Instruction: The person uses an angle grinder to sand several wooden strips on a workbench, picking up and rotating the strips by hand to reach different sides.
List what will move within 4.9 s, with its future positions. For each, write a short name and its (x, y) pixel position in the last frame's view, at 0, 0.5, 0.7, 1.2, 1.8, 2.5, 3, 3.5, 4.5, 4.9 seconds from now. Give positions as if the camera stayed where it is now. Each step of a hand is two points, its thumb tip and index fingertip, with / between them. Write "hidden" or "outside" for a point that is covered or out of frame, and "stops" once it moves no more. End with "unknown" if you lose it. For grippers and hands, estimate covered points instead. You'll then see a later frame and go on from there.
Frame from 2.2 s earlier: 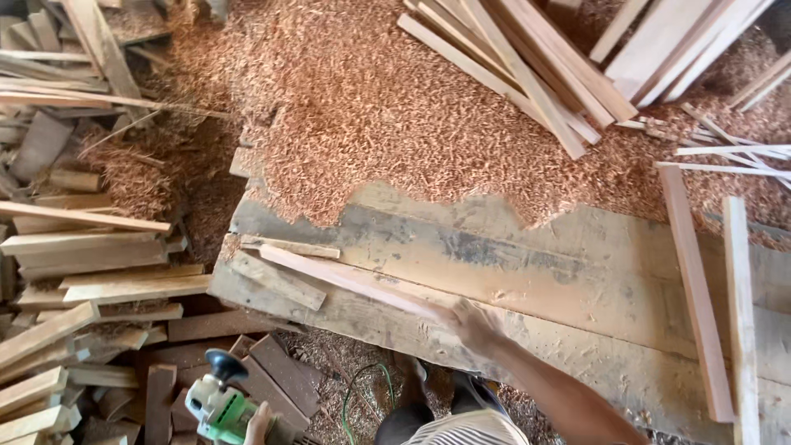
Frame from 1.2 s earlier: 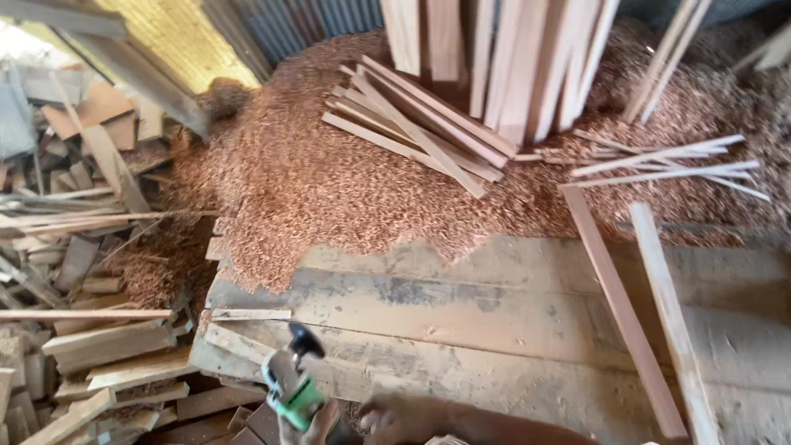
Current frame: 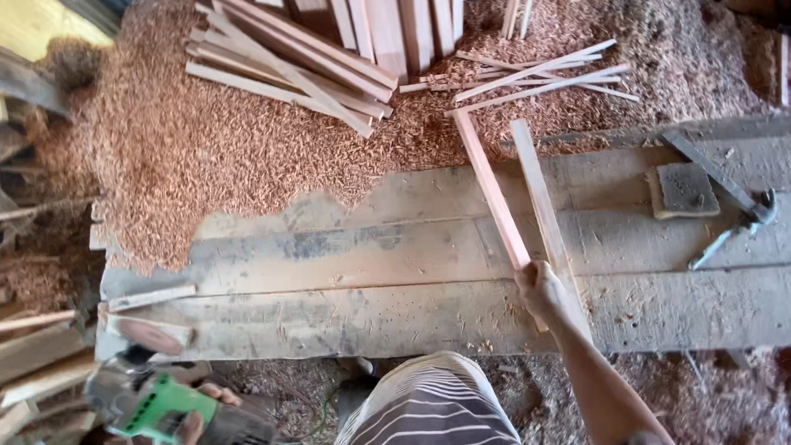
green angle grinder: (171, 410) outside outside outside outside outside outside outside outside (54, 436)
reddish wooden strip: (499, 216) (464, 257) (463, 265) (431, 319) (367, 352) (355, 362) (309, 338) (293, 317) (195, 332) (195, 332)
left hand: (198, 438)/(212, 417) outside outside outside outside outside outside outside outside unknown
right hand: (515, 275)/(524, 273) (480, 296)/(470, 307) (476, 302)/(461, 312) (445, 365)/(431, 367) (395, 377)/(388, 399) (393, 403)/(388, 395) (388, 360)/(384, 336) (381, 330)/(377, 307) outside unknown

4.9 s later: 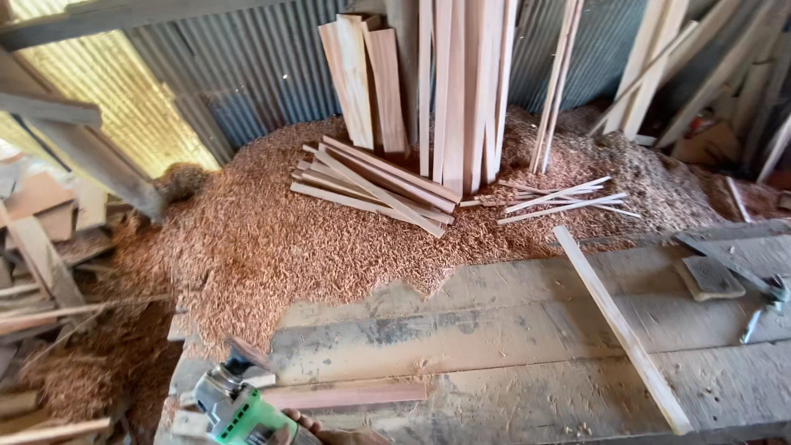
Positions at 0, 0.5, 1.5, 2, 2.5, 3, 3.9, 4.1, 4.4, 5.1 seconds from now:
green angle grinder: outside (274, 389) outside (224, 443) (267, 436) outside (233, 442) (270, 426) (350, 433) (371, 436)
reddish wooden strip: (321, 396) (321, 396) (347, 403) (357, 406) (363, 398) (355, 398) (338, 408) (334, 402) (329, 408) (321, 408)

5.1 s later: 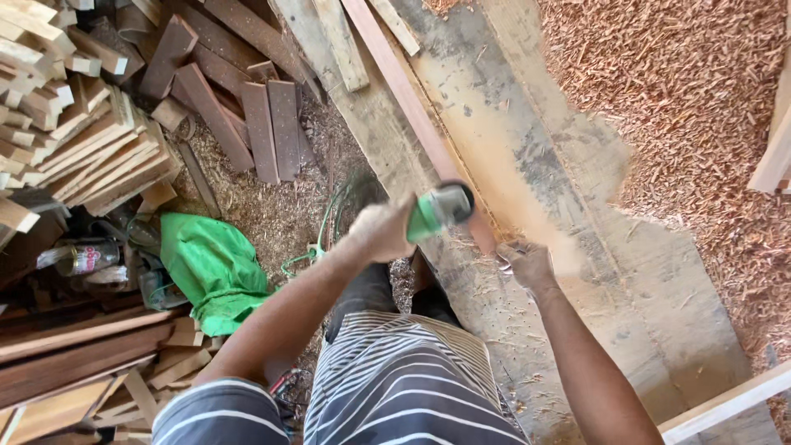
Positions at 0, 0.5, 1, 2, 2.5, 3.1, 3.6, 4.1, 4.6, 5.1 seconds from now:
green angle grinder: (420, 218) (407, 187) (447, 251) (446, 284) (446, 272) (297, 249) (260, 196) outside outside outside
reddish wooden strip: (418, 117) (414, 107) (417, 113) (419, 119) (417, 118) (419, 99) (409, 121) (413, 97) (423, 114) (421, 118)
left hand: (410, 241)/(411, 204) (406, 217)/(398, 179) (432, 270)/(438, 230) (440, 294)/(438, 256) (428, 285)/(436, 251) (318, 283)/(289, 250) (283, 223)/(250, 197) (255, 23)/outside (276, 9)/outside outside
right hand: (499, 245)/(500, 250) (429, 111)/(443, 104) (404, 124)/(431, 115) (401, 121)/(425, 110) (403, 122)/(429, 116) (474, 231)/(488, 204) (448, 241)/(454, 225) (454, 211)/(476, 186) (472, 232)/(484, 218) (478, 238)/(485, 225)

